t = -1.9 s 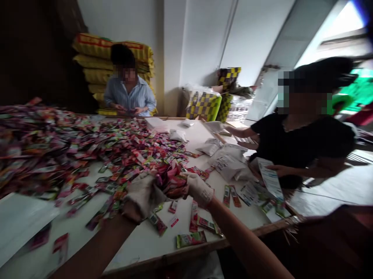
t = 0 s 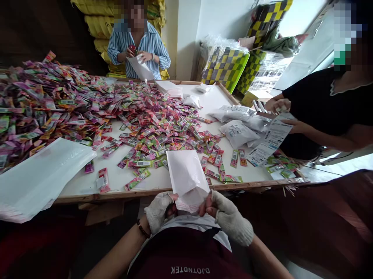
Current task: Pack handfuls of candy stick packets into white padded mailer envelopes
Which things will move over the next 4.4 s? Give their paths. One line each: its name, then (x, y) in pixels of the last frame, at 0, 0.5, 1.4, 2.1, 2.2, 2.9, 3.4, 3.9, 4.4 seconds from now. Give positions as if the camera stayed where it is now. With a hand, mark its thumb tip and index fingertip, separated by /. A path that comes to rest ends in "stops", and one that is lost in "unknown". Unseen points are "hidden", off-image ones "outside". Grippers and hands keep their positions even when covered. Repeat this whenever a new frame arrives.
white padded mailer envelope: (188, 180) (190, 176) (185, 172) (189, 166) (198, 145) (212, 109) stops
left hand: (181, 194)/(177, 205) (182, 190)/(176, 204) (167, 191)/(169, 196) (176, 180)/(177, 165) (166, 161)/(164, 150) (169, 178)/(171, 162) (170, 141)/(166, 143) (162, 147)/(164, 143) (163, 146)/(165, 138)

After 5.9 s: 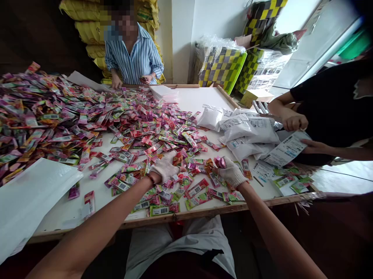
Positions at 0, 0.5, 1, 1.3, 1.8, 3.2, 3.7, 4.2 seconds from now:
handful of candy stick packets: (219, 163) (226, 163) (211, 172) (216, 167) (199, 165) (217, 169) (211, 191) (209, 183)
left hand: (182, 166)/(181, 159) (192, 159)/(191, 156) (185, 169)/(182, 166) (185, 161)/(185, 160) (205, 187)/(202, 178) unknown
right hand: (214, 169)/(219, 165) (222, 168)/(223, 168) (208, 178)/(212, 176) (216, 175)/(213, 167) (200, 164)/(203, 161) (233, 181)/(232, 176) (232, 167)/(234, 166) (227, 173)/(230, 166)

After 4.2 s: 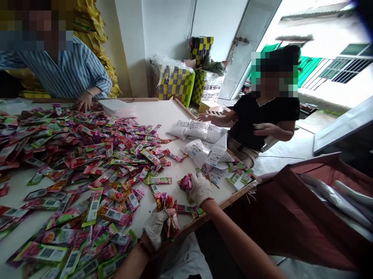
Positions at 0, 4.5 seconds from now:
handful of candy stick packets: (175, 203) (163, 213)
left hand: (176, 209)/(172, 213) (158, 206)/(158, 203)
right hand: (192, 185)/(193, 177) (161, 221)/(159, 210)

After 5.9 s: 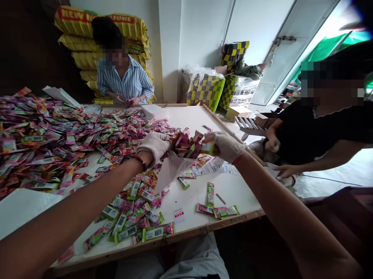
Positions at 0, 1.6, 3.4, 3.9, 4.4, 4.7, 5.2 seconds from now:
white padded mailer envelope: (174, 167) (174, 179) (188, 217) (189, 232) (186, 226) stops

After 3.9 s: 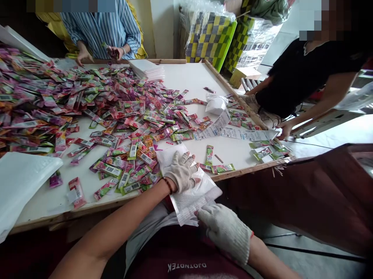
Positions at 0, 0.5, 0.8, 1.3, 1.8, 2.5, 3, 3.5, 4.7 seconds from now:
white padded mailer envelope: (188, 184) (188, 184) (190, 186) (187, 184) (181, 172) (184, 71) (173, 72) stops
left hand: (201, 176)/(199, 162) (201, 181)/(202, 171) (202, 183)/(202, 171) (179, 225)/(181, 208) (170, 189)/(167, 198) (152, 176)/(137, 162) (135, 150)/(122, 140) (146, 146)/(138, 131) (122, 150)/(124, 146)
right hand: (208, 219)/(201, 220) (217, 192)/(217, 193) (230, 223)/(225, 224) (220, 192)/(208, 190) (200, 175)/(199, 168) (192, 101)/(193, 95) (140, 137)/(142, 126) (203, 157)/(207, 147) (163, 140)/(159, 137)

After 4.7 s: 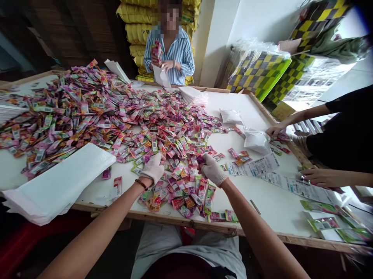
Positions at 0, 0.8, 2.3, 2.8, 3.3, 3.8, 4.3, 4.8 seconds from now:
handful of candy stick packets: (202, 160) (211, 178) (218, 194) (214, 194) (191, 184) (182, 203) (186, 198) (175, 173)
left hand: (163, 165)/(165, 162) (175, 165)/(174, 159) (184, 190)/(187, 177) (187, 183)/(186, 181) unknown
right hand: (200, 166)/(196, 162) (213, 183)/(212, 179) (222, 196)/(217, 193) (217, 199)/(211, 193) (202, 188)/(198, 184) (185, 197)/(184, 189) (192, 180)/(190, 177) (183, 171)/(185, 169)

